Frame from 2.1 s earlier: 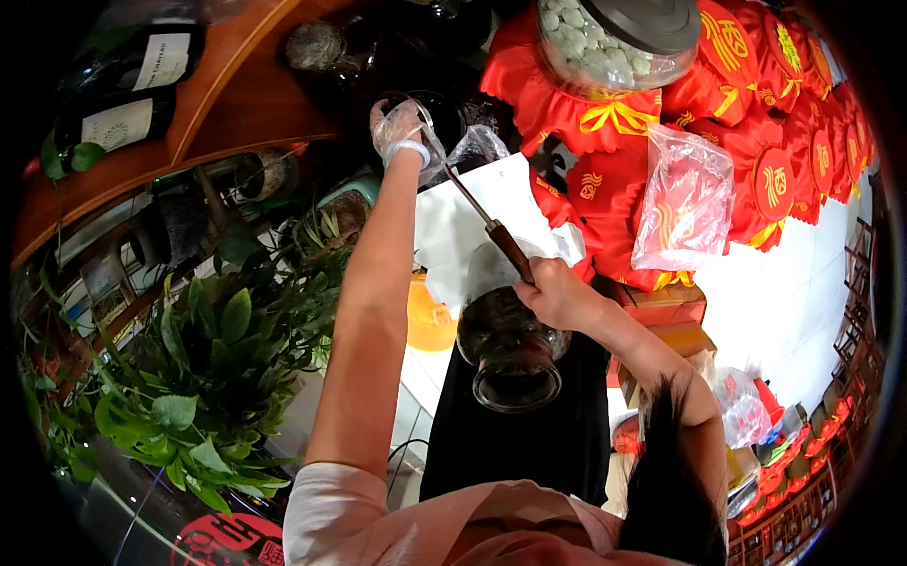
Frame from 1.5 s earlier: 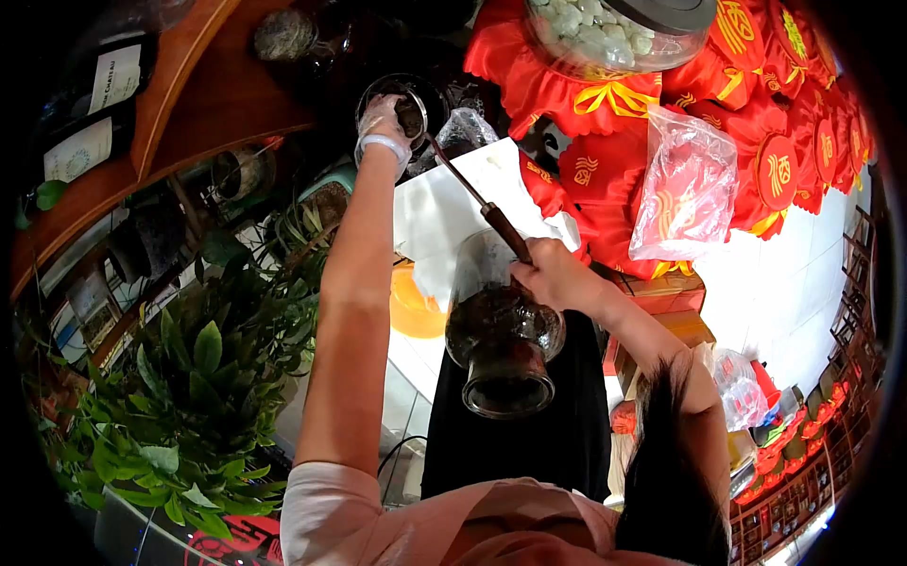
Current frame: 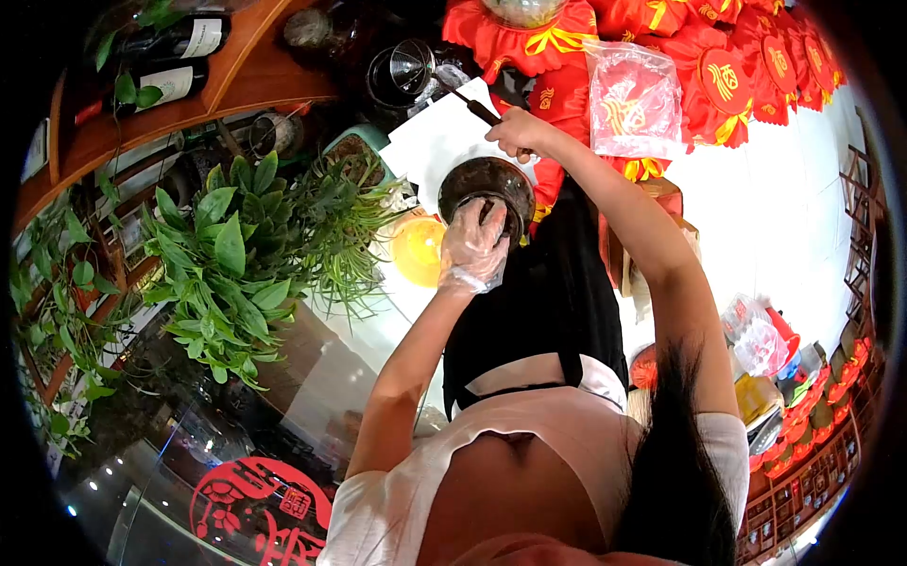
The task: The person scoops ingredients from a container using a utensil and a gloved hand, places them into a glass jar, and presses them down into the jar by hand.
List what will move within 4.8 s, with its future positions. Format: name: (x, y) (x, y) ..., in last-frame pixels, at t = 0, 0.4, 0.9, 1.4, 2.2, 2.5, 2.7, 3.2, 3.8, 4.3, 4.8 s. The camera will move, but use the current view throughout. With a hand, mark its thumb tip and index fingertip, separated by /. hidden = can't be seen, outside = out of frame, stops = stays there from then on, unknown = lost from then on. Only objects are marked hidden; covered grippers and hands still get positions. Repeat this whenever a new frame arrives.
metal ladle with a dark wooden handle: (453, 91) (457, 94) (468, 91) (459, 86) (433, 81) (413, 93) (404, 103) (397, 107) (402, 99) (419, 89) (422, 82)
left hand: (502, 239)/(502, 206) (500, 228)/(495, 214) (494, 254)/(493, 246) (497, 226)/(495, 224) (504, 240)/(492, 210) (509, 228)/(495, 208) (511, 217)/(497, 199) (504, 248)/(497, 226) (507, 231)/(499, 209) (492, 244)/(493, 229) (501, 225)/(495, 222)
right hand: (485, 136)/(502, 141) (486, 143)/(497, 148) (488, 140)/(499, 147) (493, 146)/(496, 141) (475, 123)/(481, 129) (462, 129)/(472, 125) (455, 130)/(465, 127) (446, 122)/(446, 132) (443, 129)/(455, 130) (459, 132)/(461, 134) (467, 127)/(465, 125)

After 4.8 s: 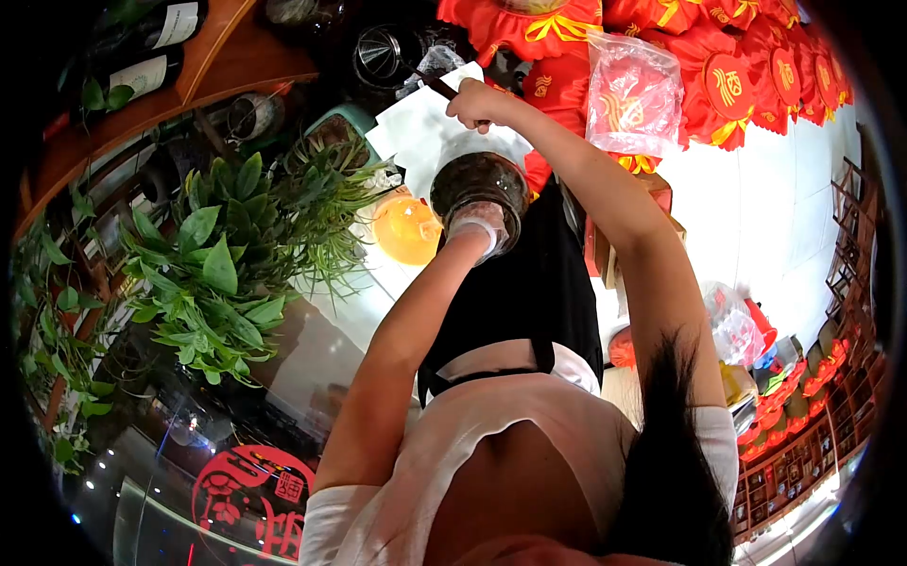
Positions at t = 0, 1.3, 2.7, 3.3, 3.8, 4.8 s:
metal ladle with a dark wooden handle: (418, 74) (417, 74) (409, 62) (388, 52) stops
right hand: (464, 124)/(462, 122) (468, 118)/(468, 119) (452, 102)/(464, 101) (403, 48)/(405, 41) (405, 57)/(404, 59) (398, 51)/(396, 54)

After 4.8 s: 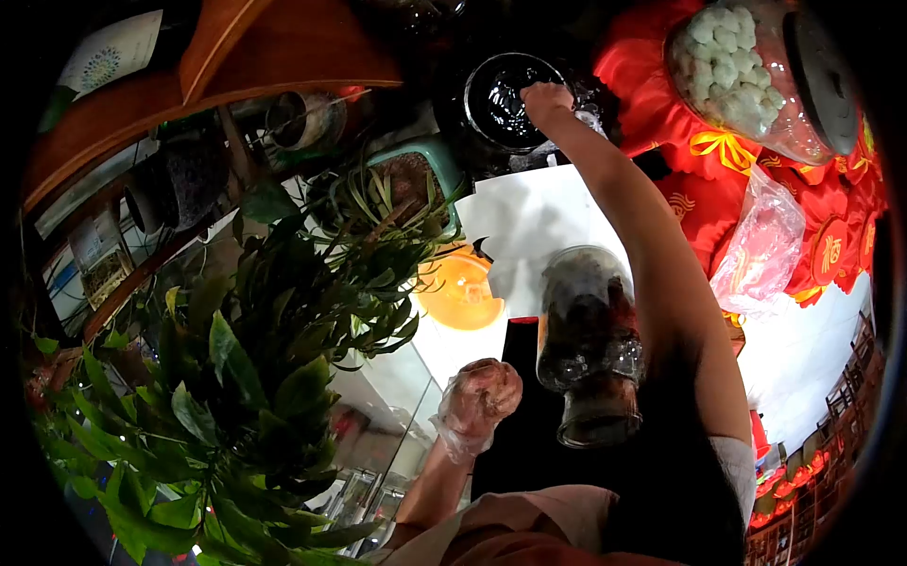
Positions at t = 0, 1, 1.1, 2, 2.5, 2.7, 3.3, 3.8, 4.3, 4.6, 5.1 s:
metal ladle with a dark wooden handle: (517, 99) (510, 105) (510, 103) (539, 123) (572, 145) (581, 155) (584, 160) (600, 163) (603, 183) (598, 185) (591, 183)
handful of dark soaked ingredients: hidden hidden hidden (519, 91) (520, 97) (528, 103) (532, 104) (541, 91) (539, 94) stops
left hand: (488, 371)/(485, 396) (480, 353)/(477, 379) (478, 349)/(475, 378) (508, 363)/(502, 393) (521, 371)/(512, 397) (516, 362)/(509, 387) (527, 302)/(518, 327) (513, 107)/(496, 94) (566, 109)/(528, 78) (565, 117)/(539, 78) (550, 111)/(537, 92)
right hand: (535, 101)/(529, 101) (528, 110)/(524, 108) (526, 108)/(522, 104) (577, 161)/(573, 151) (625, 205)/(617, 192) (631, 217)/(622, 203) (628, 219)/(618, 204) (658, 245)/(647, 229) (654, 273)/(644, 254) (639, 273)/(630, 276) (630, 273)/(634, 280)

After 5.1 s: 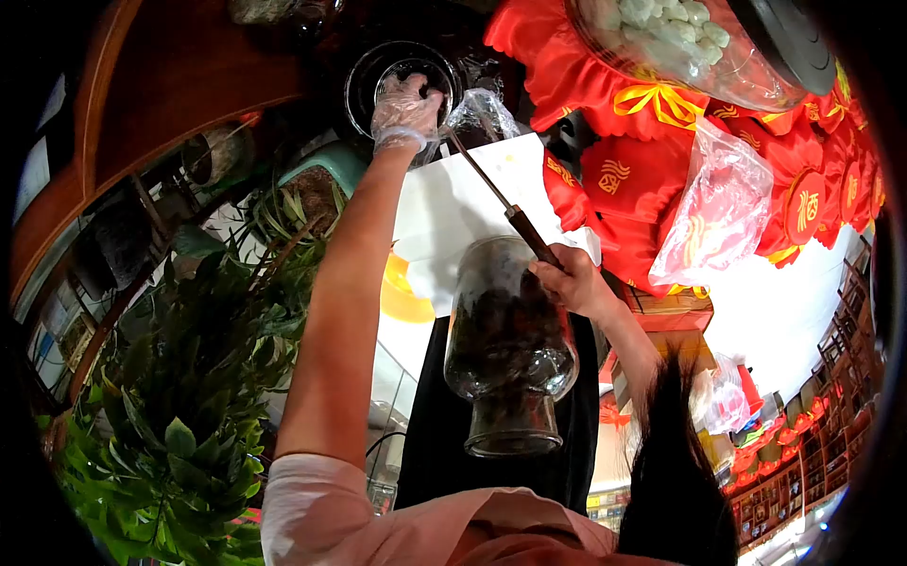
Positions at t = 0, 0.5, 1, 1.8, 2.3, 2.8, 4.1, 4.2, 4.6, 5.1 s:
handful of dark soaked ingredients: (414, 83) (414, 82) (424, 87) (423, 80) (417, 82) (418, 79) (424, 83) (429, 81) (421, 80) (407, 101)
left hand: (435, 97)/(421, 79) (425, 90)/(417, 77) (440, 108)/(410, 62) (438, 91)/(416, 74) (434, 98)/(403, 68) (435, 101)/(407, 70) (442, 106)/(405, 70) (445, 102)/(414, 66) (439, 94)/(417, 69) (412, 82)/(403, 83)

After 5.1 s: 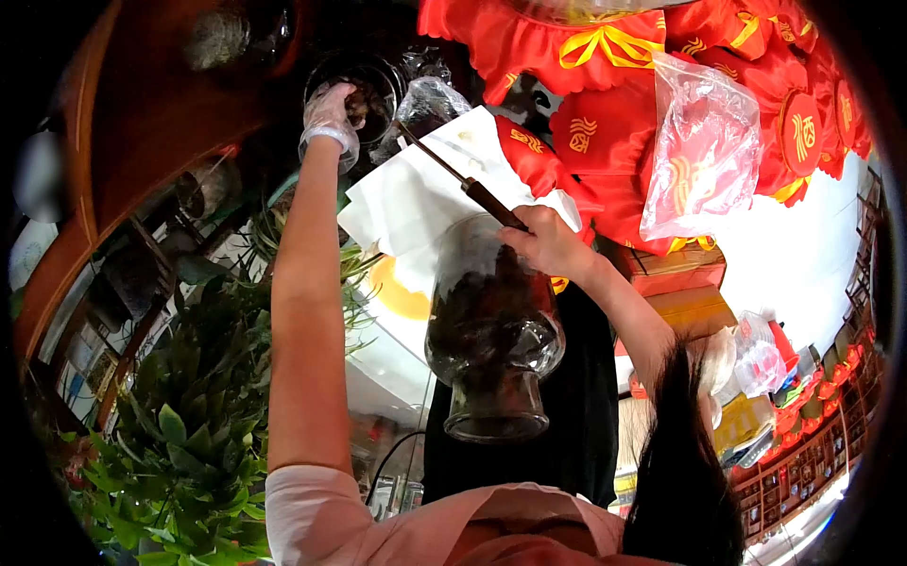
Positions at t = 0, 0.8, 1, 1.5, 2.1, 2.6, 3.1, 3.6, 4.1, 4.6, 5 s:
metal ladle with a dark wooden handle: (432, 156) (401, 164) (402, 177) (408, 246) (382, 292) (359, 277) (339, 338) (347, 321) (326, 338) (303, 318) (303, 270)
handful of dark soaked ingredients: (354, 105) (272, 151) (253, 358) (509, 465) hidden hidden hidden hidden hidden hidden hidden
left hand: (354, 86)/(348, 90) (248, 145)/(263, 134) (226, 368)/(251, 327) (527, 473)/(528, 464) (506, 452)/(494, 425) (506, 453)/(494, 432) (502, 462)/(501, 447) (503, 438)/(497, 417) (501, 440)/(486, 415) (520, 412)/(508, 385) (519, 403)/(507, 375)
right hand: (504, 227)/(518, 230) (510, 268)/(518, 279) (503, 269)/(513, 273) (509, 320)/(529, 331) (495, 319)/(519, 334) (469, 300)/(498, 314) (445, 367)/(477, 394) (467, 357)/(485, 376) (452, 379)/(485, 394) (452, 377)/(488, 384) (452, 344)/(486, 352)

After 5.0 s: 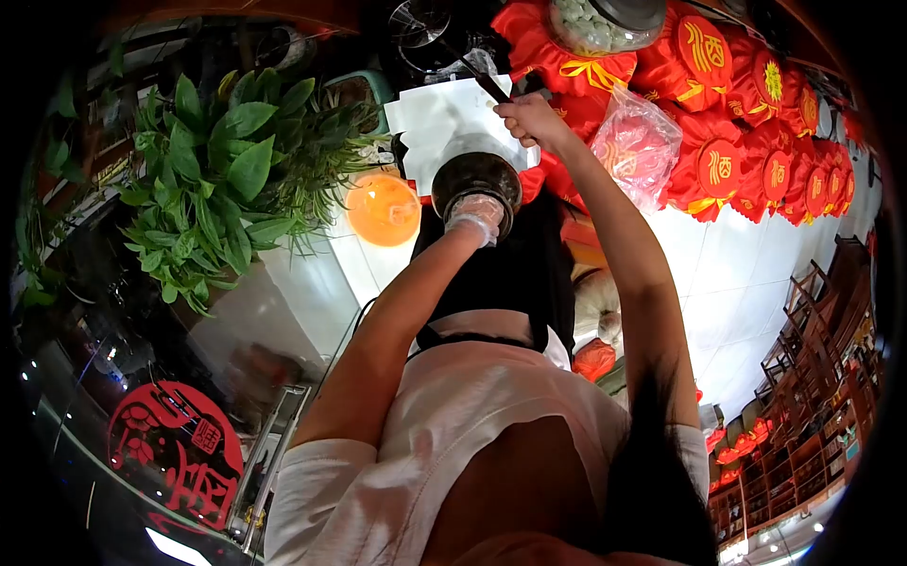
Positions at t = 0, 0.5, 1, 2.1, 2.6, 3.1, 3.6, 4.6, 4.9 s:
metal ladle with a dark wooden handle: (462, 59) (463, 55) (473, 62) (492, 61) (503, 73) (484, 88) (495, 96) (521, 111) (538, 111)
left hand: (489, 221)/(484, 204) (492, 215)/(487, 198) (492, 220)/(489, 201) (497, 226)/(493, 213) (488, 227)/(487, 226) (425, 35)/(423, 24) (417, 36)/(406, 37) (479, 221)/(486, 208) (474, 227)/(486, 212)
right hand: (498, 111)/(510, 120) (499, 107)/(509, 116) (502, 111)/(512, 121) (508, 119)/(514, 128) (524, 137)/(531, 147) (530, 171)/(536, 183) (538, 186)/(541, 197) (525, 171)/(533, 190) (534, 170)/(536, 184)

